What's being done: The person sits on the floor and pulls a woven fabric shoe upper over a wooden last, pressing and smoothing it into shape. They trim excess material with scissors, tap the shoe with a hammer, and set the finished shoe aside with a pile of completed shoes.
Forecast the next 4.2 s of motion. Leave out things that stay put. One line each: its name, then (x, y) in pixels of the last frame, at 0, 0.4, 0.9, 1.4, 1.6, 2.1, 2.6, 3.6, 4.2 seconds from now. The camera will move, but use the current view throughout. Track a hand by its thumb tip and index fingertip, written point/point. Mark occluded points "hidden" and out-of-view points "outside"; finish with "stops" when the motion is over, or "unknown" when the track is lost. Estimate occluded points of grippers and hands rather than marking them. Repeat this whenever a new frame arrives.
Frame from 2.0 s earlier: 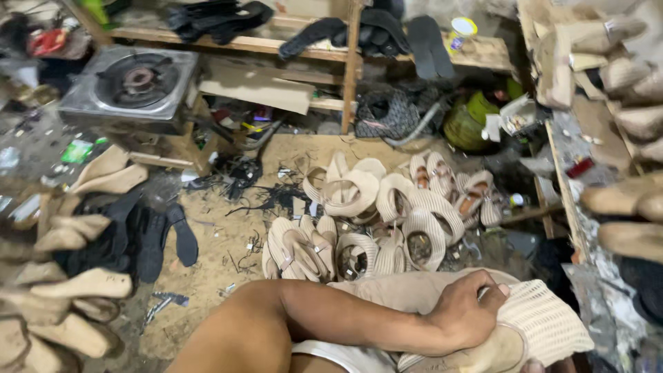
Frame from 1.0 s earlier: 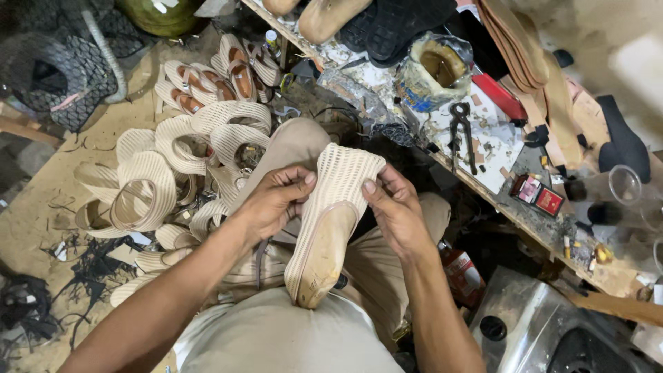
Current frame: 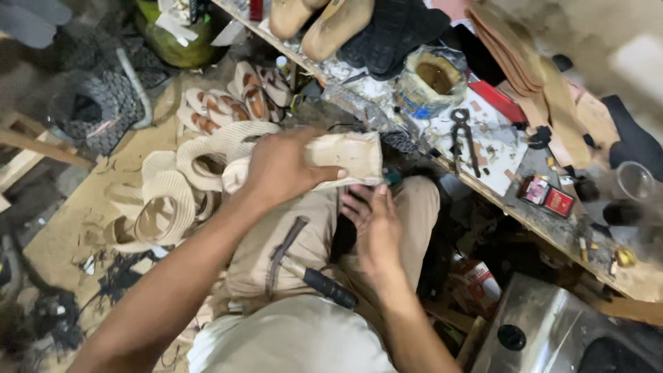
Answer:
cream woven shoe upper on wooden last: (321, 162) (332, 173) (319, 163) (364, 177) (367, 182) (352, 183) (363, 173) (344, 166) (332, 165)
left hand: (338, 177)/(322, 140) (335, 182)/(331, 144) (331, 150)/(336, 130) (389, 179)/(399, 154) (392, 184)/(403, 160) (377, 178)/(391, 156) (365, 174)/(362, 133) (357, 161)/(362, 123) (356, 159)/(363, 127)
right hand: (380, 190)/(367, 181) (364, 172)/(361, 148) (349, 199)/(353, 175) (405, 203)/(400, 194) (404, 208)/(398, 194) (376, 196)/(402, 139) (385, 183)/(384, 169) (342, 233)/(349, 214) (364, 182)/(366, 171)

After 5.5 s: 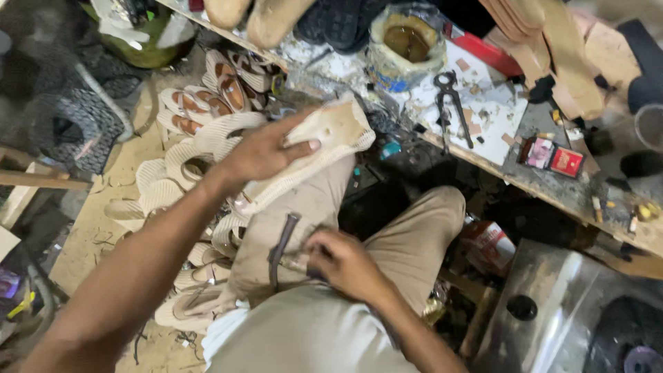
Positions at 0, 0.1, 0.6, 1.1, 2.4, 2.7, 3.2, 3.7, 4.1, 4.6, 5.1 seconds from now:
cream woven shoe upper on wooden last: (309, 153) (310, 155) (309, 157) (318, 156) (326, 163) (322, 160) (310, 158) (308, 166) (303, 161) (331, 153) (390, 129)
hammer with black grip: (309, 265) (310, 268) (371, 178) (384, 177) (307, 262) stops
black metal pincers: (451, 107) (451, 107) (451, 107) (451, 107) (451, 107) (448, 102) (449, 130) (339, 174) (382, 134) (475, 116) (483, 128)
left hand: (319, 150)/(318, 110) (318, 148)/(319, 106) (321, 149)/(316, 122) (326, 158)/(313, 126) (310, 195)/(306, 151) (298, 186)/(297, 149) (297, 186)/(293, 144) (303, 184)/(308, 152) (272, 174)/(274, 147) (273, 178)/(290, 154) (364, 156)/(375, 133)
right hand: (313, 251)/(314, 238) (303, 276)/(305, 255) (374, 187)/(367, 185) (373, 189)/(376, 160) (321, 200)/(313, 180) (436, 114)/(452, 99) (442, 130)/(448, 120) (362, 182)/(358, 165) (390, 154)/(396, 136) (461, 139)/(466, 126) (377, 206)/(409, 175)

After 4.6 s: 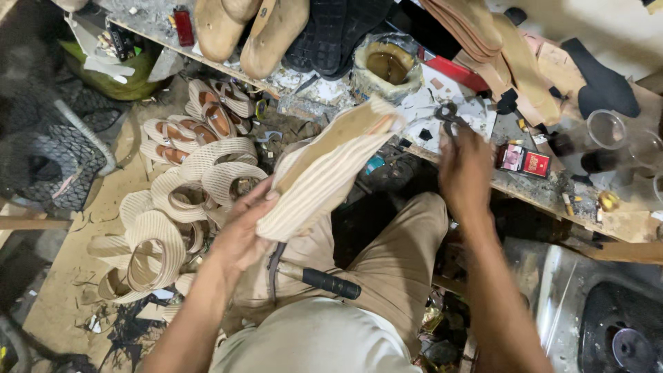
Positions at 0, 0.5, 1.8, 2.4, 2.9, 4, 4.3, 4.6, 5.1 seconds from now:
cream woven shoe upper on wooden last: (326, 171) (381, 145) (386, 167) (375, 149) (405, 217) (399, 144) (407, 135) (502, 228) outside
left hand: (273, 199)/(286, 174) (360, 171)/(366, 150) (385, 151)/(370, 146) (379, 156)/(350, 126) (383, 231)/(404, 198) (383, 163)/(396, 162) (407, 192)/(397, 157) (403, 196)/(414, 182) (385, 207)/(394, 206)
right hand: (442, 150)/(445, 138) (375, 216)/(402, 185) (383, 241)/(424, 223) (389, 231)/(402, 194) (417, 232)/(443, 220) (406, 272)/(436, 206) (417, 239)/(431, 201) (512, 289)/(479, 252) outside

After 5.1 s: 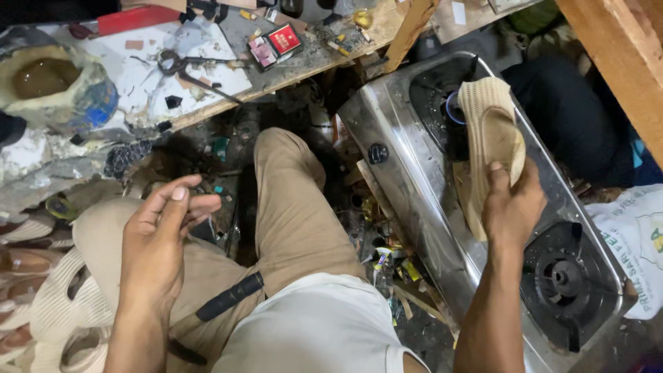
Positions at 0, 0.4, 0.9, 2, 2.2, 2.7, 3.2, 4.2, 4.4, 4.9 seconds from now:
cream woven shoe upper on wooden last: (493, 150) (498, 107) (462, 133) (71, 257) (70, 247) (77, 263) (78, 258) (77, 269) (89, 267) (87, 264)
black metal pincers: (195, 75) (195, 75) (195, 75) (182, 36) (183, 29) (83, 203) (101, 207) (105, 218) (107, 217) (87, 204)
left hand: (182, 193)/(196, 182) (153, 204)/(171, 190) (196, 198)/(204, 179) (41, 226)/(17, 215) (23, 230)/(4, 217) (81, 247)/(24, 228) (106, 252)/(34, 228) (81, 241)/(27, 224) (60, 238)/(36, 221) (65, 235)/(28, 216)
right hand: (498, 164)/(512, 152) (504, 129)/(513, 117) (496, 128)/(505, 103) (184, 50)/(199, 37) (187, 39)/(192, 31) (80, 223)/(78, 215) (84, 235)/(94, 238) (117, 221)/(100, 213) (125, 214)/(105, 212) (119, 195)/(97, 193)

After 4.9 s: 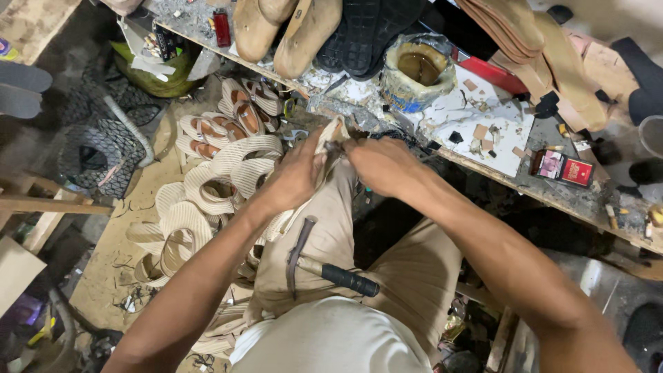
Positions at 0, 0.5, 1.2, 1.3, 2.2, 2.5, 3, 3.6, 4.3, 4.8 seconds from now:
cream woven shoe upper on wooden last: (309, 181) (301, 183) (294, 186) (297, 187) (296, 189) (307, 187) (302, 188) (314, 176) (336, 136) (344, 138)
black metal pincers: (344, 151) (339, 152) (337, 154) (340, 153) (346, 154) (363, 134) (354, 142) (349, 152) (355, 102) (356, 112)
left hand: (322, 159)/(316, 129) (319, 148)/(316, 133) (319, 142)/(319, 136) (322, 146)/(323, 136) (329, 144)/(333, 136) (327, 151)/(325, 131) (323, 151)/(322, 136) (330, 158)/(325, 139) (328, 97)/(332, 68) (337, 115)/(330, 74)
right hand: (362, 164)/(352, 149) (365, 161)/(350, 148) (350, 165)/(342, 151) (360, 164)/(351, 150) (352, 161)/(347, 153) (339, 137)/(345, 132) (340, 157)/(344, 148) (366, 164)/(359, 148) (386, 119)/(377, 92) (390, 133)/(387, 116)

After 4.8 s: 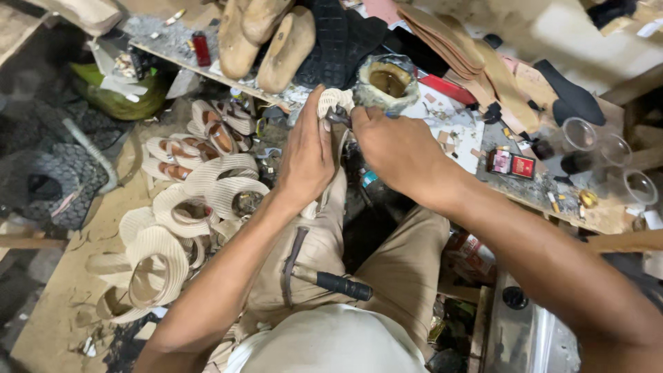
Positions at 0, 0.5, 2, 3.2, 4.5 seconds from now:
cream woven shoe upper on wooden last: (331, 145) (308, 153) (334, 147) (334, 137) (352, 165)
black metal pincers: (346, 119) (320, 122) (368, 181) (365, 164) (389, 179)
left hand: (324, 124)/(317, 89) (296, 118)/(297, 93) (321, 136)/(324, 118) (342, 131)/(341, 111) (350, 180)/(349, 146)
right hand: (372, 138)/(368, 124) (347, 132)/(339, 109) (342, 166)/(350, 189) (362, 157)/(350, 155) (382, 192)/(385, 185)

